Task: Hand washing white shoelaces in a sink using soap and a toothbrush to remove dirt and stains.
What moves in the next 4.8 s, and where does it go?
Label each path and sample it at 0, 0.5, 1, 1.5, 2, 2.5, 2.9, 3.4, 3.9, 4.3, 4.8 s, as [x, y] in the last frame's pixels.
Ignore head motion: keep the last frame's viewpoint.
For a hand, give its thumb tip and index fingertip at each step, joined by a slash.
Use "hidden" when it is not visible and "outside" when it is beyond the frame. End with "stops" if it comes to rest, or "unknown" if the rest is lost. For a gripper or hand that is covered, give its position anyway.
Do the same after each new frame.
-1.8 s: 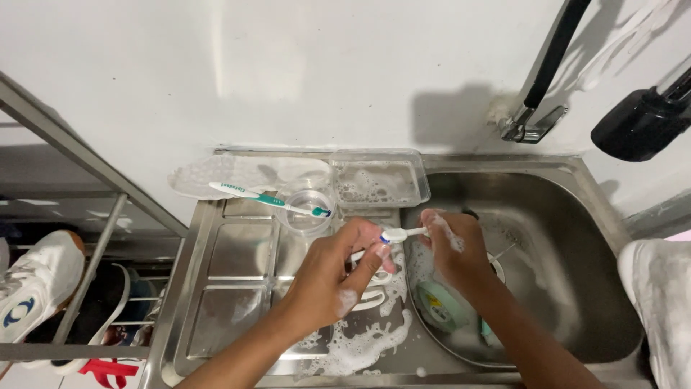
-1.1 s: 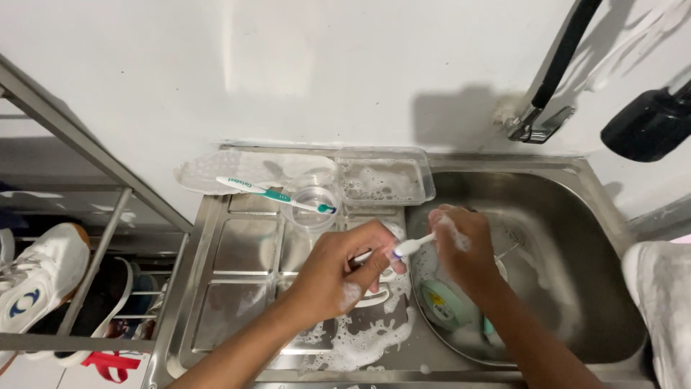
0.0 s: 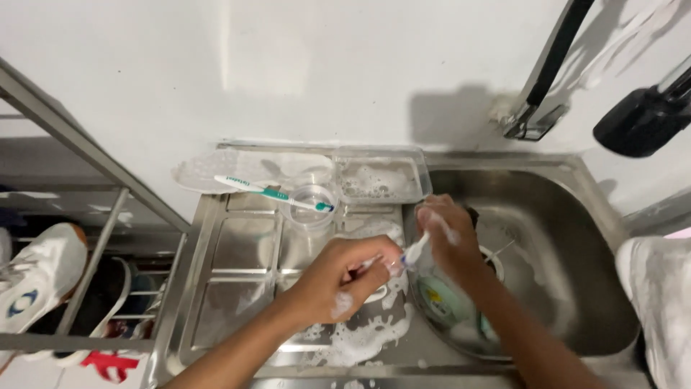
white and lime toothbrush with blue bristles: [424, 239] [422, 230] [441, 223] [445, 229] [431, 246] [421, 246] [453, 205] [437, 231] [436, 247] [439, 223] [423, 238]
white shoelaces: [377, 286] [396, 280] [392, 283] [387, 285] [389, 283] [393, 285] [381, 284] [378, 280] [376, 277] [376, 276] [380, 287]
left hand: [396, 263]/[398, 277] [410, 275]/[400, 293] [398, 270]/[400, 288] [397, 265]/[399, 278] [399, 267]/[401, 282] [404, 268]/[403, 282] [398, 251]/[390, 257] [394, 245]/[391, 255] [388, 244]/[393, 253] [385, 240]/[385, 246] [388, 263]/[397, 269]
right hand: [427, 210]/[431, 239] [429, 199]/[439, 224] [445, 196]/[446, 221] [444, 199]/[452, 225] [432, 212]/[429, 241] [425, 218]/[407, 214] [430, 222]/[435, 233] [407, 231]/[408, 246] [402, 234]/[406, 243] [444, 201]/[421, 228] [432, 210]/[429, 233]

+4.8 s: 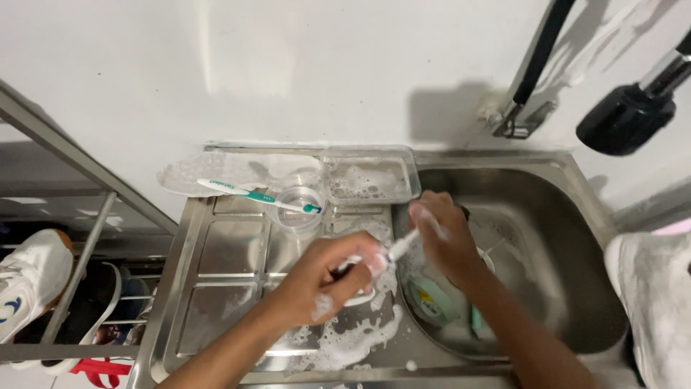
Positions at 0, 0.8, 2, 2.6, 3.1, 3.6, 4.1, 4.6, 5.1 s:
white and lime toothbrush with blue bristles: [411, 238] [432, 215] [423, 225] [412, 242] [425, 229] [429, 226] [393, 226] [378, 253] [409, 200]
white shoelaces: [365, 290] [360, 283] [364, 285] [367, 287] [366, 285] [364, 286] [341, 284] [345, 280] [362, 271]
left hand: [373, 265]/[382, 271] [372, 243]/[366, 259] [375, 253]/[379, 264] [378, 254]/[380, 267] [374, 250]/[378, 261] [373, 247]/[378, 256] [320, 257]/[337, 262] [302, 285]/[313, 288] [309, 301]/[318, 300]
right hand: [420, 210]/[417, 233] [434, 189]/[435, 219] [426, 198]/[426, 223] [421, 209]/[419, 237] [433, 201]/[428, 230] [437, 198]/[431, 228] [371, 236]/[374, 229] [364, 271]/[375, 274] [400, 224]/[401, 231]

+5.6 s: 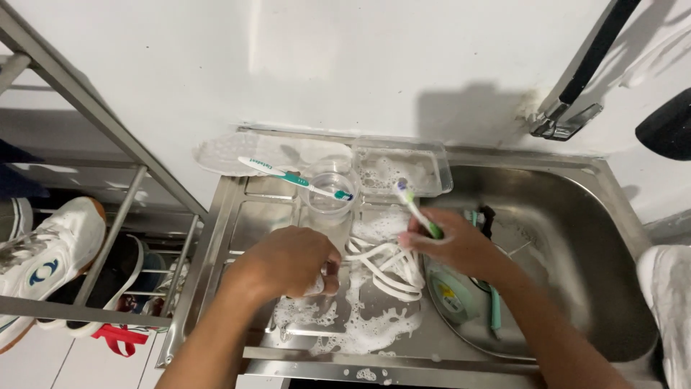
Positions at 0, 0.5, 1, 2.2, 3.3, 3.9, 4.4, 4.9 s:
white and lime toothbrush with blue bristles: [421, 216] [410, 227] [459, 186] [466, 200] [462, 221] [449, 252] [484, 213] [432, 203]
white shoelaces: [385, 267] [390, 275] [395, 272] [407, 270] [412, 278] [418, 282] [412, 279] [403, 267]
left hand: [323, 284]/[327, 284] [349, 262]/[365, 248] [349, 266]/[357, 246] [407, 226]/[411, 229] [413, 249]/[417, 255] [421, 264]/[422, 273] [408, 247]/[411, 259] [394, 216]/[410, 223]
right hand: [407, 239]/[409, 246] [405, 240]/[413, 275] [443, 193]/[435, 212] [479, 188]/[438, 225] [471, 201]/[472, 218] [461, 220]/[460, 238] [490, 187]/[489, 214] [436, 216]/[431, 248]

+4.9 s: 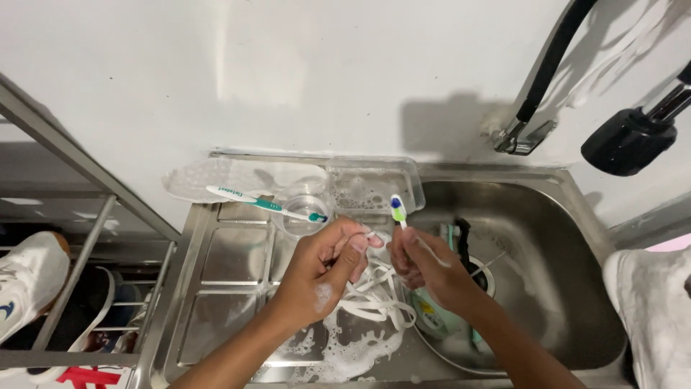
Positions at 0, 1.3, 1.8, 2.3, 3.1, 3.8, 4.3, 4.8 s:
white and lime toothbrush with blue bristles: [403, 224] [415, 262] [423, 259] [432, 261] [439, 240] [439, 236] [435, 271] [454, 270]
white shoelaces: [374, 293] [389, 308] [385, 307] [388, 307] [390, 312] [389, 305] stops
left hand: [363, 242]/[380, 247] [382, 284]/[378, 301] [386, 282]/[376, 300] [387, 289]/[382, 303] [388, 293]/[391, 306] [377, 282]/[381, 288] [385, 274]/[388, 286] [390, 283]/[397, 289]
right hand: [407, 237]/[405, 269] [429, 234]/[431, 258] [432, 227]/[435, 254] [446, 231]/[441, 255] [441, 213]/[446, 238] [439, 209]/[450, 230] [392, 280]/[409, 289] [406, 285]/[405, 296]

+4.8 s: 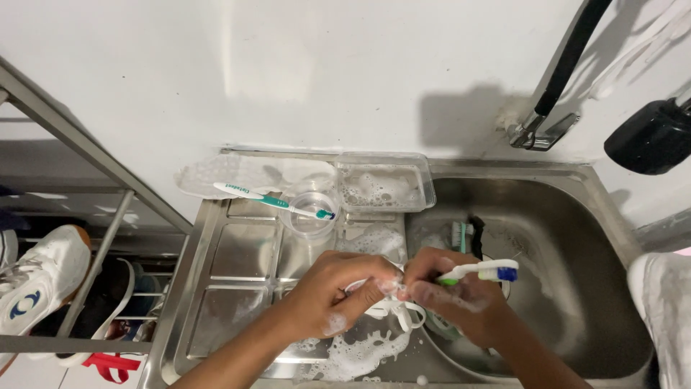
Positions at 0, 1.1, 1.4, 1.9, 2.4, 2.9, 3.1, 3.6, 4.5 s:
white and lime toothbrush with blue bristles: [462, 271] [446, 271] [442, 251] [425, 256] [432, 267] [439, 232] [451, 243] [430, 262] [428, 264]
left hand: [394, 283]/[402, 290] [379, 269]/[398, 283] [380, 267]/[390, 275] [385, 289]/[395, 298] [392, 290]/[396, 296] [391, 287]/[391, 302] [391, 280]/[394, 292] stops
right hand: [412, 286]/[411, 297] [419, 280]/[415, 288] [448, 226]/[444, 255] [434, 224]/[438, 249] [438, 234]/[442, 260] [443, 209]/[459, 229] [444, 219]/[454, 245] [433, 232]/[441, 255] [437, 231]/[444, 255]

